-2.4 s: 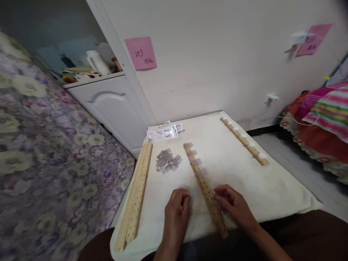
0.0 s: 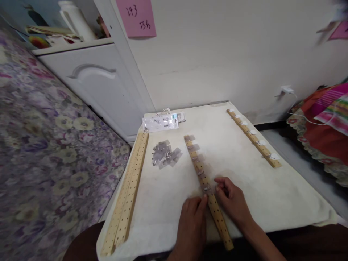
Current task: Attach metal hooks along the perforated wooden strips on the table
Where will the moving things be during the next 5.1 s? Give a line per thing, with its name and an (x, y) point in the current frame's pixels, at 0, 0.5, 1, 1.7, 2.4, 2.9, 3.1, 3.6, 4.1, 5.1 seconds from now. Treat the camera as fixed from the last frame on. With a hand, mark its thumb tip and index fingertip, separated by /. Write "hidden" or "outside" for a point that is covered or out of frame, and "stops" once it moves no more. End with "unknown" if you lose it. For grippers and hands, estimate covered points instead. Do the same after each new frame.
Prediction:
metal hook with clear pad: hidden hidden hidden hidden (170, 158) (171, 173) (173, 181) (217, 212) (218, 204) (217, 207)
metal hook with clear pad: hidden hidden hidden hidden (176, 154) (179, 167) (180, 172) (180, 169) stops
left hand: (201, 212)/(208, 196) (201, 212)/(208, 197) (201, 213)/(209, 197) (203, 216)/(210, 201) (173, 163)/(175, 163) unknown
right hand: (218, 188)/(215, 182) (218, 187)/(215, 182) (218, 188)/(215, 182) (227, 189)/(225, 181) (228, 187)/(226, 182) (230, 189)/(227, 184) (232, 191)/(229, 186) (230, 210)/(228, 201) (226, 202)/(223, 196) (227, 203)/(224, 196)

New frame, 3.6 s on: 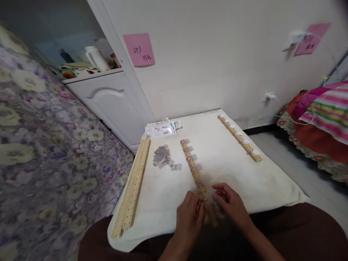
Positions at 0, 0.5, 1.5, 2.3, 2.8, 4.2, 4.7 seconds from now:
left hand: (201, 204)/(203, 206) (200, 198)/(202, 199) (198, 212)/(205, 199) (198, 213)/(206, 200) (198, 213)/(205, 200) (198, 213)/(207, 201) (199, 211)/(207, 202)

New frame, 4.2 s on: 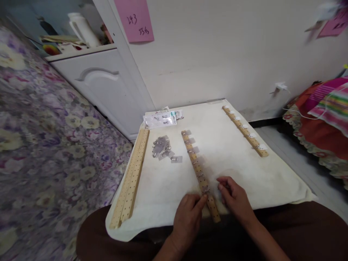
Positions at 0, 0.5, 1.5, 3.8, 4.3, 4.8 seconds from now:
perforated wooden strip: (199, 173) (199, 173) (197, 174) (224, 129) (225, 130) (226, 132)
metal hook with clear pad: (207, 191) (207, 191) (236, 144) stops
left hand: (199, 207)/(208, 196) (200, 205)/(208, 197) (192, 207)/(200, 206) unknown
right hand: (219, 185)/(218, 182) (219, 184)/(217, 182) (218, 218)/(218, 214) (233, 149)/(236, 151) (236, 153)/(241, 155) (238, 156)/(241, 156)

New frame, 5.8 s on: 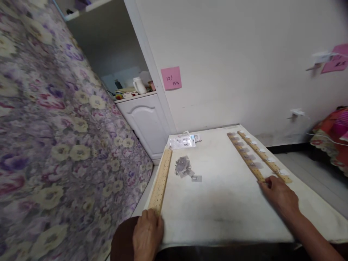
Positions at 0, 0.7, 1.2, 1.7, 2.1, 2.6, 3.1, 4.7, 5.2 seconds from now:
perforated wooden strip: (163, 183) (162, 187) (165, 187) (171, 188) (178, 194) (178, 192) (183, 198) (207, 213) (210, 213)
left hand: (158, 216)/(155, 217) (148, 233)/(151, 217) (158, 230)/(159, 217) (173, 225)/(168, 206) (177, 220)/(176, 208) (171, 217)/(173, 218) (170, 216)/(172, 216) (179, 200)/(181, 191) (181, 202)/(183, 192)
right hand: (261, 180)/(266, 184) (266, 183)/(267, 181) (266, 182)/(268, 182) (266, 182)/(268, 180) (249, 188)/(249, 184) (175, 208)/(178, 193) (184, 212)/(182, 199) unknown

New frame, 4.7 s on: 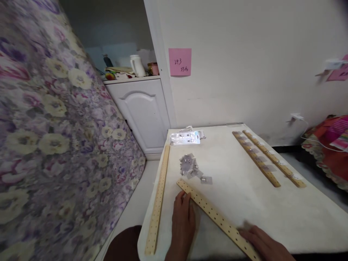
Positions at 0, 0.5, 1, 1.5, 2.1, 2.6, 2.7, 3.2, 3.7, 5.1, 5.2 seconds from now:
metal hook with clear pad: (206, 180) (206, 180) (206, 180) (207, 180) (207, 179) (190, 185) (190, 185) (189, 185) stops
left hand: (190, 206)/(192, 194) (193, 208)/(195, 196) (193, 207)/(195, 197) (193, 203)/(194, 196) (192, 204)/(194, 196) (184, 197)/(184, 192) (184, 198)/(185, 191) (187, 206)/(187, 190) (188, 207)/(188, 190) (186, 210)/(190, 194) (186, 210)/(190, 194)

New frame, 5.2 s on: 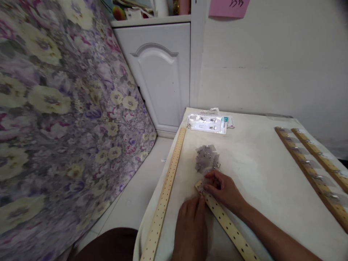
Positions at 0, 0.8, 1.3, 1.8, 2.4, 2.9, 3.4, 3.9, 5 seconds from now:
metal hook with clear pad: hidden hidden hidden (223, 169) (227, 171) (235, 185) (224, 202) (220, 204) (219, 204)
left hand: (198, 218)/(205, 199) (196, 218)/(205, 199) (198, 215)/(205, 198) (200, 219)/(206, 203) (201, 220)/(209, 206) (210, 227)/(218, 215) (210, 225)/(217, 213) (210, 227)/(218, 213) (206, 223)/(216, 206)
right hand: (207, 186)/(206, 180) (206, 186)/(206, 179) (220, 174)/(218, 172) (219, 176)/(222, 170) (232, 176)/(232, 172) (240, 187)/(240, 188) (228, 201)/(221, 196) (225, 200)/(220, 195) (225, 201)/(221, 196)

